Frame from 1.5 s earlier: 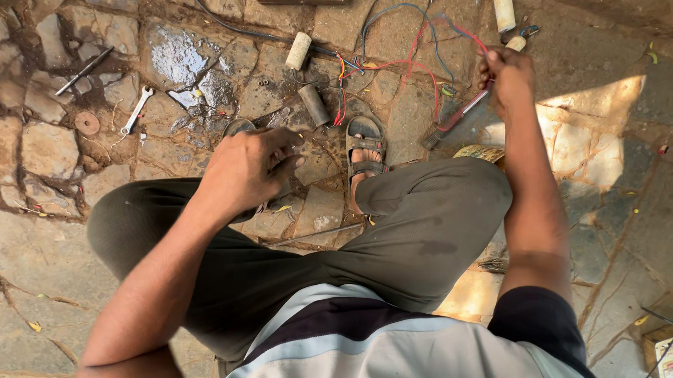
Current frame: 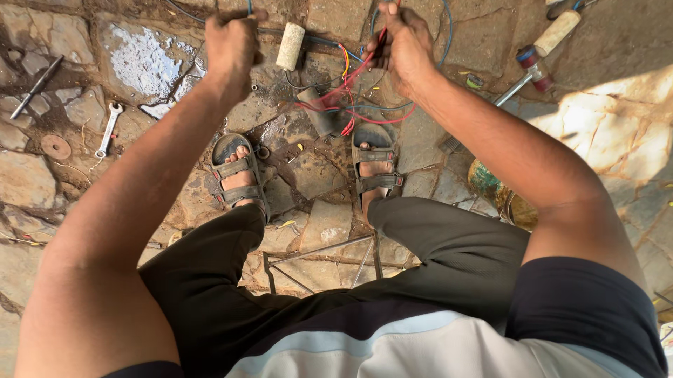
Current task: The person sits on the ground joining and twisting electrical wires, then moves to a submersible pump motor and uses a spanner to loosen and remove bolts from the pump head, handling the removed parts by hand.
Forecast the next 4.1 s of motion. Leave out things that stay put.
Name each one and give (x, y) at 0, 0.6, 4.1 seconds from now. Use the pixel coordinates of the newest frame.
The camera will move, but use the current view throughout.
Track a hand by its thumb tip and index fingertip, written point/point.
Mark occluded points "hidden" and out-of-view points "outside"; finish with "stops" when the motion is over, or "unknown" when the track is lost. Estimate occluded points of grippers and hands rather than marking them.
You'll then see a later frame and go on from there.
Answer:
red and blue wire bundle: (363, 68) (326, 87) (350, 91)
left hand: (252, 9)/(266, 12) (262, 1)/(279, 2) outside
right hand: (382, 7)/(371, 9) (274, 124)/(282, 123) (375, 112)/(378, 108)

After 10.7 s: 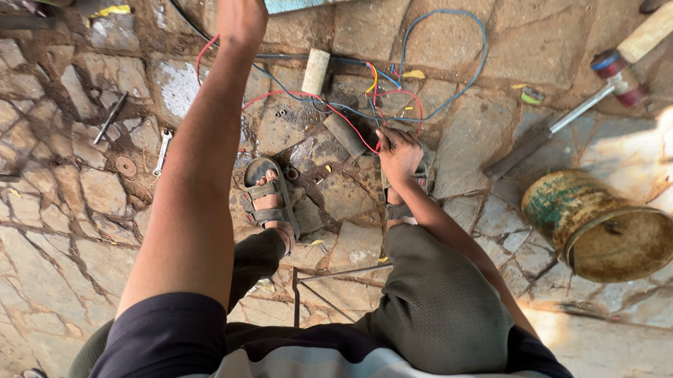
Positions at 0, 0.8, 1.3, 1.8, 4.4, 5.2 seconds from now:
red and blue wire bundle: (352, 116) (348, 116) (339, 113) (336, 108) (329, 106) (339, 111)
right hand: (378, 125)/(381, 120) (377, 133)/(381, 129) (372, 125)/(376, 120) (371, 123)/(376, 117) (364, 123)/(369, 120) (375, 141)/(377, 136)

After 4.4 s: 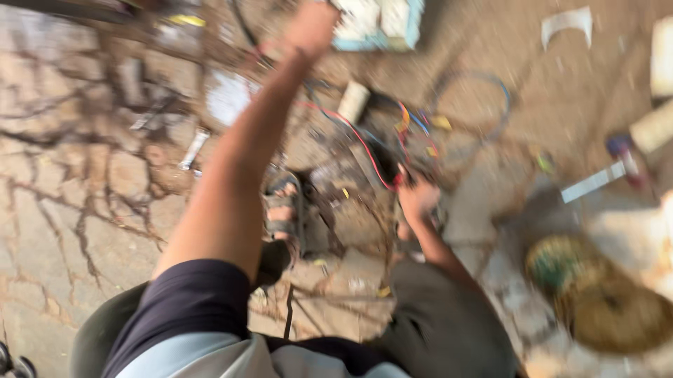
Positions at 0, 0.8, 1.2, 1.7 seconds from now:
right hand: (398, 158)/(403, 155) (403, 176)/(406, 171) (402, 176)/(405, 174) (401, 169)/(404, 164)

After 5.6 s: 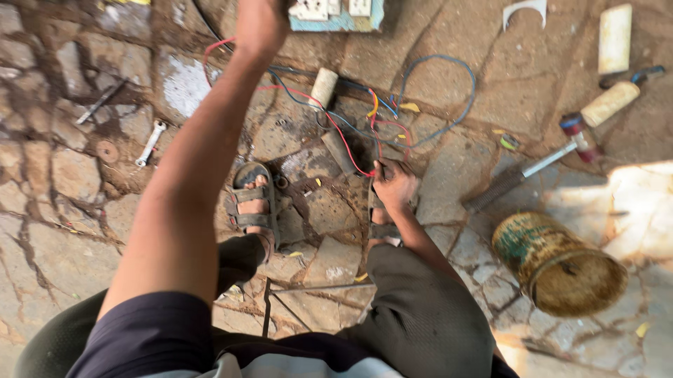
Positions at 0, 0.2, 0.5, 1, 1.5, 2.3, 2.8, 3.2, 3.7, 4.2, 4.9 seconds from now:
red and blue wire bundle: (352, 126) (354, 133) (347, 139) (341, 137) (345, 137) (349, 140) (357, 142) (375, 159) (406, 182) (451, 148) (337, 190)
black cable with red, yellow and blue leads: (352, 83) (352, 83) (352, 83) (352, 83) (352, 83) (352, 83) (352, 83) (334, 100) (318, 88) (260, 100) (229, 91)
white cylindrical capacitor: (323, 88) (323, 88) (323, 88) (323, 88) (323, 88) (323, 88) (323, 88) (323, 121) (351, 148) (316, 117) (359, 220)
grey cylindrical capacitor: (340, 152) (340, 152) (340, 152) (340, 152) (340, 152) (340, 152) (340, 152) (357, 170) (403, 168) (457, 166) (395, 170)
right hand: (375, 156)/(379, 154) (373, 171)/(379, 171) (376, 174)/(382, 176) (372, 163)/(375, 159) (377, 154)/(379, 151) (356, 149)/(386, 133) (361, 150)/(355, 149) (389, 165)/(382, 171) (471, 181)/(460, 185) (479, 136)/(478, 132) (342, 196)/(333, 152)

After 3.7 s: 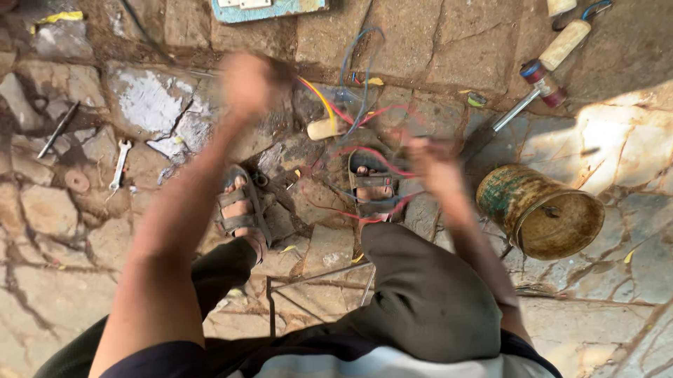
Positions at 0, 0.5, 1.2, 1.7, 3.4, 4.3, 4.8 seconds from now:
red and blue wire bundle: (384, 152) (419, 110) (315, 169) (321, 121) outside (445, 156) (450, 6)
black cable with red, yellow and blue leads: (279, 73) (222, 89) (192, 77) (221, 260) (29, 367) outside outside
white cylindrical capacitor: (324, 128) (282, 98) (343, 187) (290, 142) (337, 314) (435, 159) (455, 32)
grey cylindrical capacitor: (378, 138) (427, 126) (366, 134) (287, 143) hidden hidden hidden
left hand: (271, 41)/(269, 56) (220, 72)/(209, 101) (165, 67)/(168, 96) (188, 335)/(196, 332) outside outside outside
right hand: (445, 140)/(436, 145) (442, 94)/(441, 90) (321, 174)/(305, 133) (290, 182)/(309, 130) outside (417, 139)/(446, 137) outside

